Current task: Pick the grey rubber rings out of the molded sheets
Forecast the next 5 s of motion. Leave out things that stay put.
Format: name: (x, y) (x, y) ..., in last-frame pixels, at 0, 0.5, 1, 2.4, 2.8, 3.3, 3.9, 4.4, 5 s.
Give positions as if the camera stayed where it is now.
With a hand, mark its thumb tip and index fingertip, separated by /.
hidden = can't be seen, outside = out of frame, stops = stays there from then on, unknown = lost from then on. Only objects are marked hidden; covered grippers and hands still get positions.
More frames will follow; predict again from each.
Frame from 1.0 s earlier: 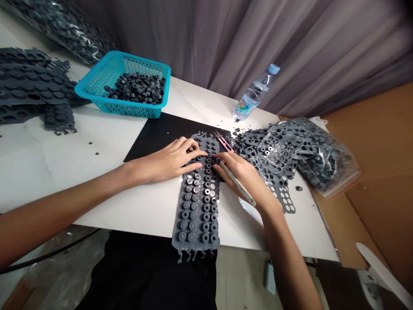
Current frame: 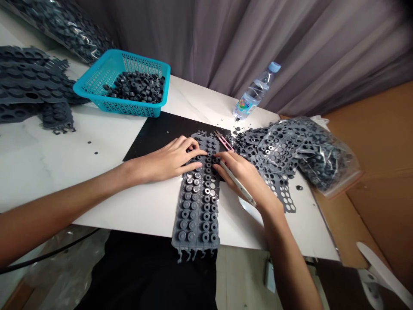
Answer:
slim white hand tool: (238, 183) (237, 184) (238, 185) (240, 180) (241, 180) (239, 185) (234, 188) (232, 196) (237, 191)
left hand: (201, 165)/(207, 154) (202, 165)/(207, 154) (202, 165)/(206, 155) (201, 165)/(207, 154) (201, 168)/(204, 159) (194, 173)/(198, 160) (194, 174)/(190, 166) (194, 174)/(191, 166) (195, 170)/(190, 164)
right hand: (217, 165)/(213, 159) (217, 166)/(213, 159) (217, 167)/(213, 159) (219, 161)/(219, 154) (223, 160)/(220, 161) (210, 169)/(210, 170) (205, 178)/(205, 179) (203, 176)/(197, 172) (209, 173)/(207, 172)

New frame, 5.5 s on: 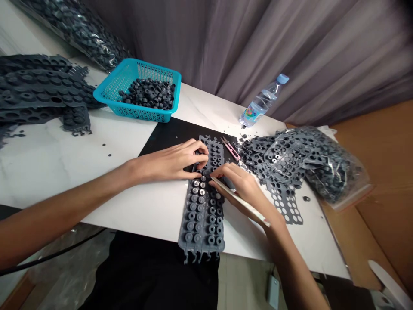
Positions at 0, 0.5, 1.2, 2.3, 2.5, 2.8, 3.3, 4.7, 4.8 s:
grey molded rubber ring sheet: (206, 193) (205, 193) (205, 193) (205, 181) (205, 181) (204, 181) (205, 180) (208, 171) (209, 172)
slim white hand tool: (240, 201) (238, 202) (229, 202) (234, 194) (232, 193) (228, 198) (256, 178) (237, 181) (249, 177)
left hand: (202, 174)/(199, 171) (201, 174)/(198, 170) (202, 175)/(197, 169) (202, 168)/(201, 164) (201, 169)/(200, 166) (202, 169)/(199, 165) (206, 166)/(201, 163) (201, 168)/(199, 162) (201, 168)/(199, 163)
right hand: (213, 181)/(212, 181) (209, 183)/(210, 181) (211, 171)/(210, 163) (207, 178)/(208, 175) (207, 177)/(207, 173) (205, 174)/(202, 167) (247, 158)/(247, 148) (229, 156)/(226, 150) (240, 155)/(238, 150)

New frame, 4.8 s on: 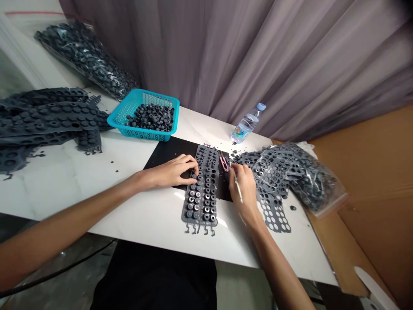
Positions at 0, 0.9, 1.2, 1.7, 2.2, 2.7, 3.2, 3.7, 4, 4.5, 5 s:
slim white hand tool: (239, 189) (217, 197) (216, 202) (216, 198) (216, 202) (247, 187) (223, 204) (221, 211) (232, 193) (229, 205) (227, 211)
right hand: (231, 169)/(229, 165) (197, 183)/(197, 179) (197, 183)/(195, 175) (197, 183)/(196, 176) (200, 180)/(196, 173) (236, 170)/(237, 161) (200, 191)/(199, 188) (197, 188)/(194, 182) (223, 174)/(223, 168) (206, 193)/(205, 191) (204, 187)/(202, 182)

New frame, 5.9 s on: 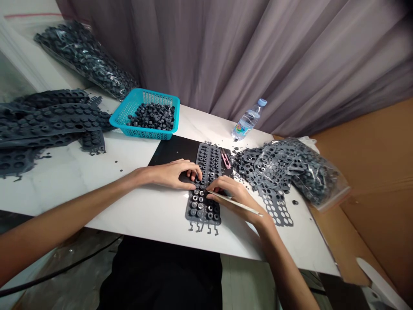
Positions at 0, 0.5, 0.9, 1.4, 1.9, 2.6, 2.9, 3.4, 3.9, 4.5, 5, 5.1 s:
grey molded rubber ring sheet: (206, 183) (206, 182) (205, 183) (205, 183) (206, 182) (206, 182) (206, 182) (206, 182) (207, 176) (201, 165) stops
slim white hand tool: (235, 203) (233, 204) (233, 205) (231, 209) (235, 202) (225, 207) (225, 213) (247, 190) (232, 195) (228, 196) (219, 184) (217, 184)
left hand: (194, 188)/(200, 182) (194, 189)/(200, 181) (193, 189)/(200, 181) (194, 190)/(199, 181) (195, 190)/(196, 179) (195, 189)/(192, 183) (196, 189)/(192, 184) (195, 189)/(201, 176) (196, 184)/(204, 168) (190, 167)/(198, 155) (190, 171)/(189, 168) (190, 171)/(189, 168)
right hand: (210, 196)/(208, 193) (208, 194)/(209, 195) (208, 194)/(209, 194) (208, 188)/(203, 183) (214, 183)/(214, 178) (201, 195)/(200, 188) (202, 187)/(201, 182) (237, 176)/(237, 171) (219, 176)/(217, 171) (209, 178)/(209, 176) (195, 176)/(198, 174) (194, 176)/(197, 175)

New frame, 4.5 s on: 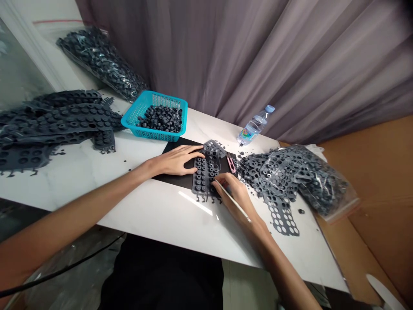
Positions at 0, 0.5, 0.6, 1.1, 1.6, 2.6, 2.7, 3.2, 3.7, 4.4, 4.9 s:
slim white hand tool: (234, 201) (226, 189) (224, 188) (219, 195) (233, 191) (220, 196) (229, 190) (237, 194) (230, 199) (221, 201) (248, 187)
left hand: (196, 169)/(204, 158) (196, 174)/(196, 171) (197, 173)/(196, 171) (198, 175)/(196, 171) (199, 176)/(202, 171) (201, 176)/(203, 171) (201, 176)/(204, 171) (198, 172)/(202, 172) (200, 176)/(203, 173) (201, 181)/(202, 174) (201, 185)/(203, 175)
right hand: (216, 182)/(216, 180) (202, 179)/(204, 177) (201, 180)/(203, 178) (203, 173)/(201, 169) (218, 175)/(218, 170) (214, 170)/(214, 166) (227, 168)/(226, 164) (217, 178)/(218, 177) (206, 184)/(207, 182) (206, 178)/(206, 173) (244, 173)/(245, 174)

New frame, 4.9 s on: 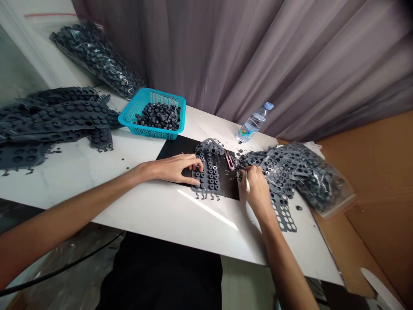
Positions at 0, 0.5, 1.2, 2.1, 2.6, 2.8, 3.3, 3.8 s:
slim white hand tool: (247, 184) (241, 188) (224, 199) (225, 201) stops
left hand: (199, 183)/(202, 173) (196, 182)/(195, 177) stops
right hand: (243, 170)/(243, 172) (232, 170)/(235, 161) (202, 188)/(202, 183) (202, 189)/(204, 186) (203, 188)/(203, 184) (202, 189)/(204, 187) (201, 187)/(199, 180) (202, 186)/(205, 186)

